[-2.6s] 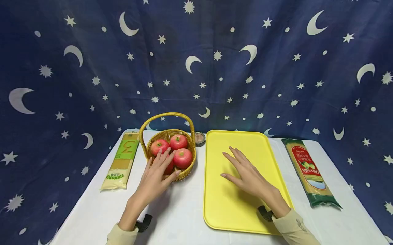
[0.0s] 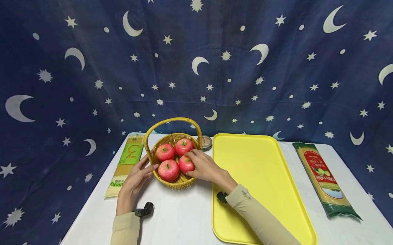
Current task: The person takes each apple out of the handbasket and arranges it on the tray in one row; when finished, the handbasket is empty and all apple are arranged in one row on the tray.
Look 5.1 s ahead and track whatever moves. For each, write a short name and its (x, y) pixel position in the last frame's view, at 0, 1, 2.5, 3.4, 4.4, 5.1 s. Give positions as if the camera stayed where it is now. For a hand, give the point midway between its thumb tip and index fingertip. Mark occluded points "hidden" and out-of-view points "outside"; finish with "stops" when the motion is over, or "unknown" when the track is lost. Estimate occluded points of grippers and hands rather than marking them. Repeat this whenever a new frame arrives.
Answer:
red apple: (187, 164) (196, 164) (228, 160) stops
right hand: (186, 165) (194, 165) (227, 160) (227, 157) (191, 161) (174, 166)

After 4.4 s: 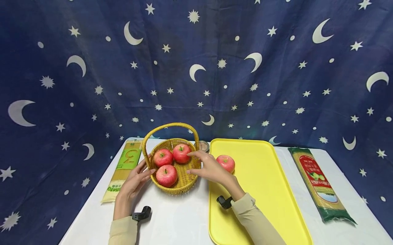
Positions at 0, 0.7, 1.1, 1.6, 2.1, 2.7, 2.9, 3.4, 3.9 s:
red apple: (166, 176) (166, 176) (167, 175) (166, 175) (169, 172) (177, 170) (182, 169) (202, 167) (224, 163)
right hand: (188, 164) (171, 170) (167, 174) (165, 176) (168, 172) (176, 170) (181, 169) (201, 168) (225, 164)

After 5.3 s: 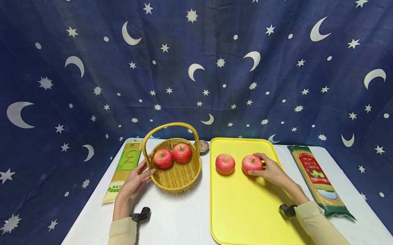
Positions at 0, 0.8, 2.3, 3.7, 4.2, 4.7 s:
red apple: (182, 153) (182, 153) (182, 153) (179, 153) (179, 156) (180, 165)
right hand: (254, 164) (254, 162) (200, 157) (175, 154) (178, 158) (179, 167)

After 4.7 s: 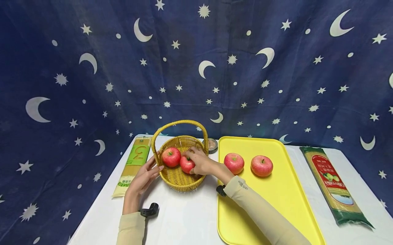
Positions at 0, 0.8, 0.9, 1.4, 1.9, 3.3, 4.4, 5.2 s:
red apple: (188, 163) (187, 164) (188, 163) (198, 163) (213, 166) (237, 182) stops
right hand: (188, 165) (184, 165) (185, 165) (193, 163) (209, 168) (234, 183) (236, 178) (208, 162)

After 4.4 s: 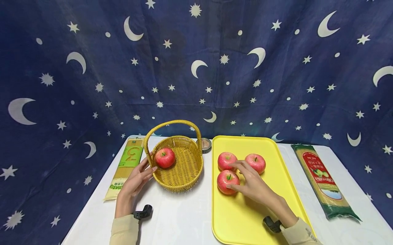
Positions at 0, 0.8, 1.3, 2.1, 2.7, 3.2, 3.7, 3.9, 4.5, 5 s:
red apple: (165, 158) (165, 158) (165, 158) (165, 158) (165, 158) (164, 158) (164, 158) (165, 157) (166, 154) (174, 155)
right hand: (229, 177) (202, 162) (189, 157) (172, 150) (167, 151) (164, 153) (163, 157) (164, 157) (166, 153) (173, 154)

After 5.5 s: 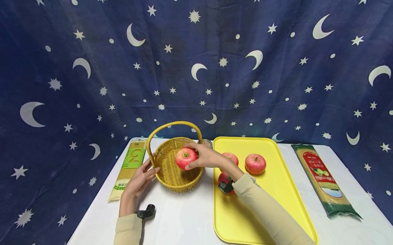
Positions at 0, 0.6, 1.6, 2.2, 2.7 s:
red apple: (187, 159) (208, 163) (257, 175) (260, 181) (257, 182)
right hand: (185, 158) (208, 162) (259, 174) (262, 180) (257, 181)

